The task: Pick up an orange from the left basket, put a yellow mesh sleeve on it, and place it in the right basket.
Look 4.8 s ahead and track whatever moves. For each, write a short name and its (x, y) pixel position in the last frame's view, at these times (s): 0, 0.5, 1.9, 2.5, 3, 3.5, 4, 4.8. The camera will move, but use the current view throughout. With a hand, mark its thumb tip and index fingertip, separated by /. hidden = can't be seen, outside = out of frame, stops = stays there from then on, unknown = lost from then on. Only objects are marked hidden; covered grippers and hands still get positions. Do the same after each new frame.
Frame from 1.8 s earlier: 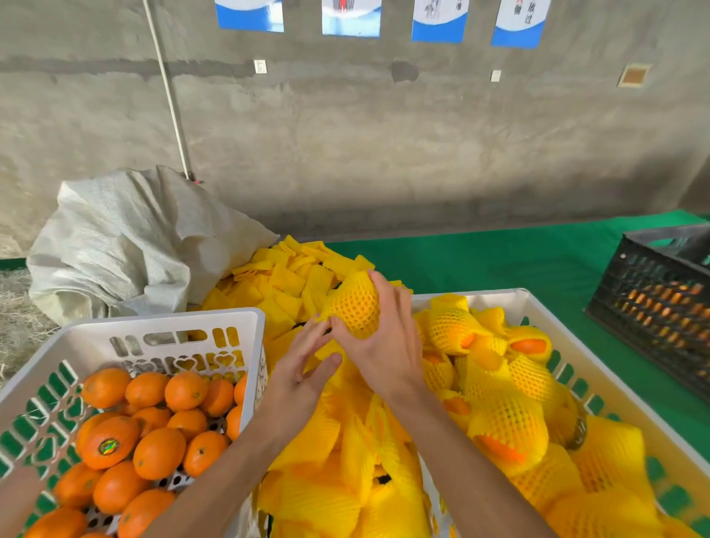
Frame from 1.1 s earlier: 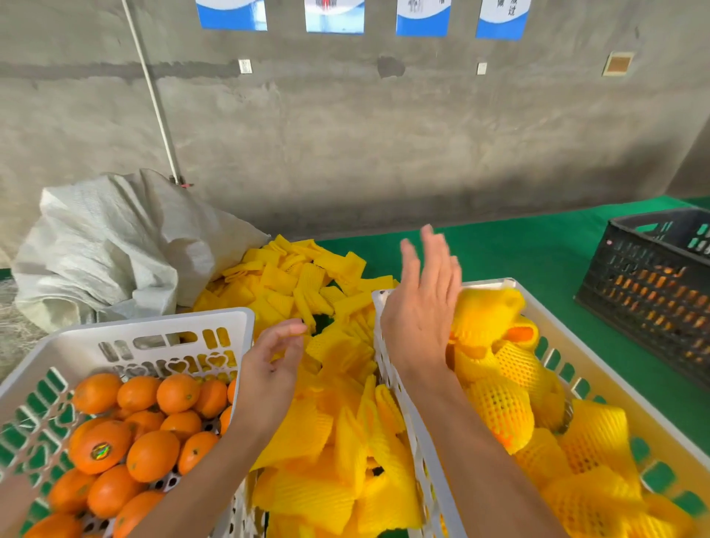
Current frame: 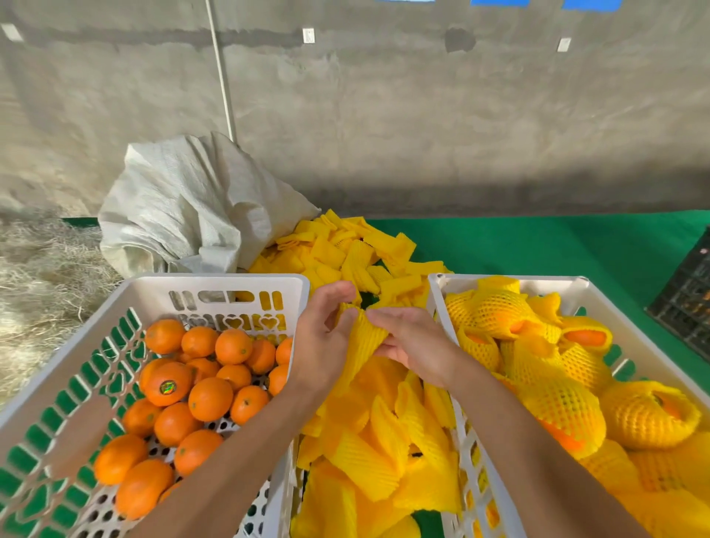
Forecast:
orange: (234, 346) hidden (369, 299) (368, 320) (353, 320) (358, 309) (345, 305) (530, 269)
yellow mesh sleeve: (362, 342) (357, 330) (377, 334) (393, 307) (355, 301) (361, 301) (348, 298) (530, 262)
left hand: (352, 309)/(352, 287) (263, 330)/(254, 304) (350, 282)/(362, 287) (368, 300)/(358, 319) (352, 288)/(354, 298) (357, 301)/(359, 298) (359, 312)/(329, 278) (393, 353)/(367, 298)
right hand: (368, 314)/(354, 320) (372, 327)/(368, 318) (386, 317)/(387, 296) (400, 284)/(404, 285) (368, 291)/(365, 286) (384, 301)/(378, 287) (356, 308)/(359, 305) (521, 284)/(561, 250)

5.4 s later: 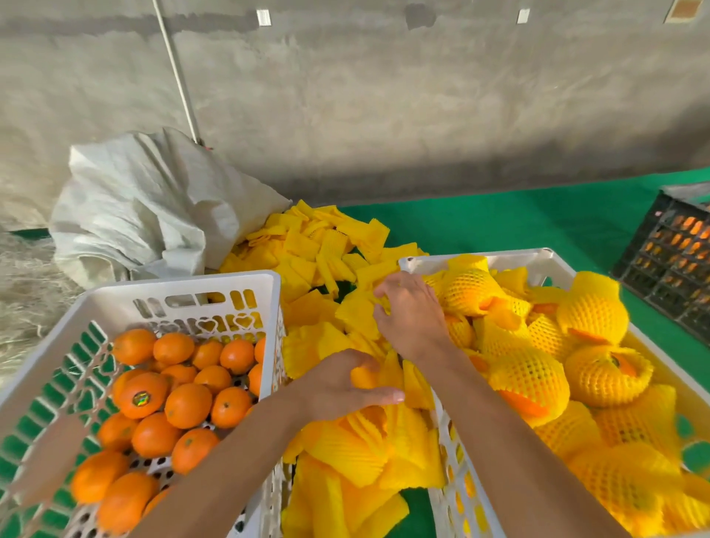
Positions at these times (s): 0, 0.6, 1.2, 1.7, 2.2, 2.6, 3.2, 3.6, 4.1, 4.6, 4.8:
orange: (256, 379) (256, 379) (256, 379) (256, 379) (256, 379) (258, 378) (308, 279) (331, 291) (332, 299) (341, 316) (327, 316)
yellow mesh sleeve: hidden (388, 427) (337, 300) (336, 309) (345, 315) (344, 319) (346, 320) (348, 331) (348, 332) (358, 300) (329, 301)
left hand: (401, 387)/(382, 362) (389, 421)/(371, 411) (331, 290)/(345, 295) (323, 286)/(331, 305) (257, 364)/(242, 349) (278, 391)/(259, 359) (324, 285)/(315, 276) (333, 291)/(329, 288) (329, 290)/(336, 293) (355, 311)/(351, 322) (342, 317)/(338, 331)
right hand: (378, 303)/(377, 291) (367, 300)/(367, 307) (323, 304)/(329, 284) (333, 306)/(339, 326) (346, 302)/(367, 324) (343, 305)/(365, 325) (351, 308)/(349, 290) (359, 324)/(357, 314) (347, 314)/(347, 301) (356, 283)/(354, 275) (326, 299)/(325, 292)

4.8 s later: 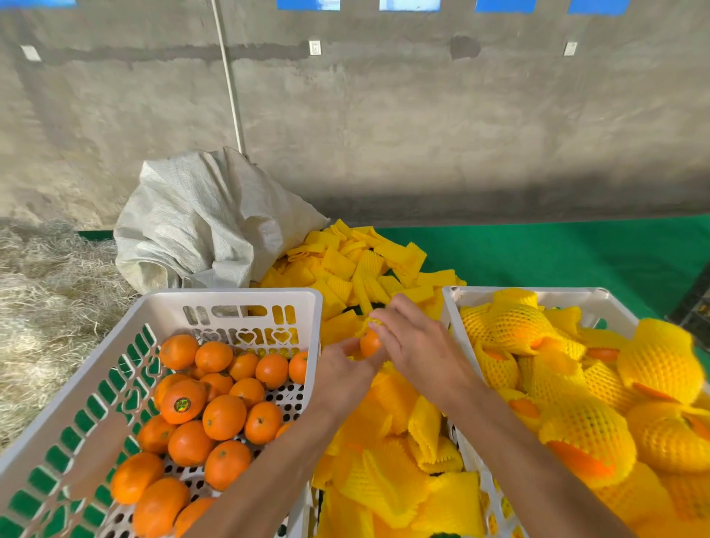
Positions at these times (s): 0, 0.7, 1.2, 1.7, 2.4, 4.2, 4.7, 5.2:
orange: (374, 343) (418, 297) (570, 287) (600, 321) stops
yellow mesh sleeve: (374, 326) (418, 295) (566, 281) (600, 320) stops
orange: (263, 423) (263, 423) (263, 423) (263, 423) (263, 423) (263, 423) (273, 401) (283, 381)
yellow mesh sleeve: hidden hidden hidden hidden hidden (382, 337) (388, 359) (383, 356)
left hand: (385, 344)/(379, 357) (382, 334)/(393, 324) (417, 424)/(409, 412) (419, 497)/(400, 465) (379, 490)/(379, 453) (285, 321)/(288, 327) unknown
right hand: (373, 325)/(371, 317) (391, 302)/(450, 271) (557, 316)/(592, 264) (485, 306)/(486, 283) (387, 355)/(382, 361) (409, 327)/(398, 313) (410, 335)/(416, 350) (400, 325)/(408, 356)

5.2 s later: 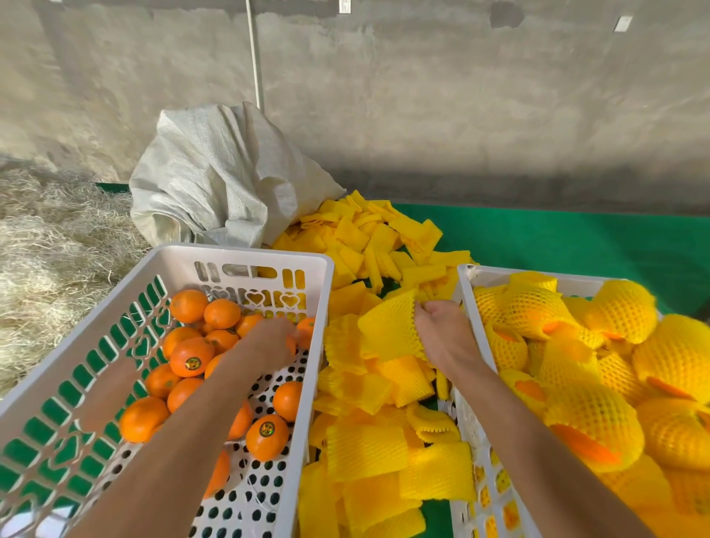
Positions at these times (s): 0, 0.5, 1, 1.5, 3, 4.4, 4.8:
orange: (288, 344) (370, 287) (402, 310) (384, 307) (392, 320) (406, 313) (392, 291)
yellow mesh sleeve: (390, 327) (416, 305) (415, 339) (415, 319) (395, 315) (406, 313) (392, 291)
left hand: (288, 342)/(296, 333) (382, 285)/(370, 275) (398, 289)/(400, 294) (364, 287)/(376, 299) (361, 305)/(365, 334) (421, 333)/(411, 307) (382, 282)/(384, 273)
right hand: (411, 297)/(417, 329) (402, 295)/(418, 302) (395, 327)/(413, 303) (410, 313)/(407, 308) (412, 313)/(423, 298) (430, 269)/(414, 287) (433, 278)/(417, 279)

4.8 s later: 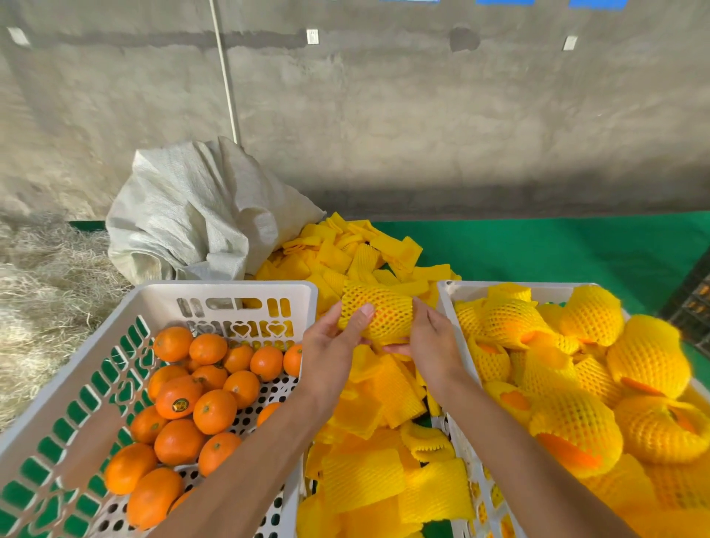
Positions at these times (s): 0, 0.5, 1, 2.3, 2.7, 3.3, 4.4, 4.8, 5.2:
orange: (376, 313) (509, 299) (521, 356) stops
yellow mesh sleeve: (376, 313) (507, 295) (520, 355) stops
orange: (268, 415) (268, 415) hidden (263, 355) (293, 332) (319, 448) (310, 436) (435, 441) (608, 451)
yellow mesh sleeve: hidden hidden hidden (360, 365) (322, 317) (376, 462) (320, 415) (428, 421) (603, 445)
left hand: (365, 306)/(367, 297) (508, 287)/(482, 264) (426, 318)/(437, 308) (280, 363)/(257, 340) (260, 313)/(316, 329) (284, 420)/(369, 425) (335, 460)/(299, 401) (407, 494)/(433, 448) (627, 464)/(609, 415)

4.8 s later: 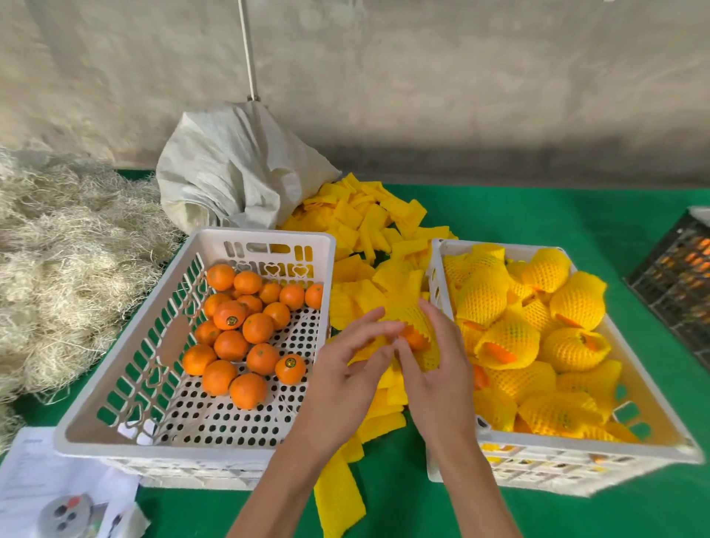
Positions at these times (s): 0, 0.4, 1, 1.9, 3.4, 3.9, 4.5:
orange: (409, 331) (522, 351) (526, 388) stops
yellow mesh sleeve: (407, 322) (523, 349) (526, 388) stops
orange with sticker: (291, 368) (291, 368) (286, 344) (277, 296) (354, 356) (416, 328) (597, 364)
yellow mesh sleeve: hidden hidden (387, 323) (364, 332) (365, 344) (414, 328) (590, 362)
left hand: (389, 349)/(405, 324) (509, 338)/(515, 321) (314, 327)/(319, 313) (301, 292)/(281, 313) (378, 354)/(356, 371) (402, 354)/(415, 330) (537, 347)/(555, 327)
right hand: (398, 335)/(419, 297) (520, 367)/(526, 334) (372, 361)/(375, 334) (363, 326)/(375, 329) (377, 339)/(373, 337) (427, 348)/(433, 340) (575, 372)/(631, 365)

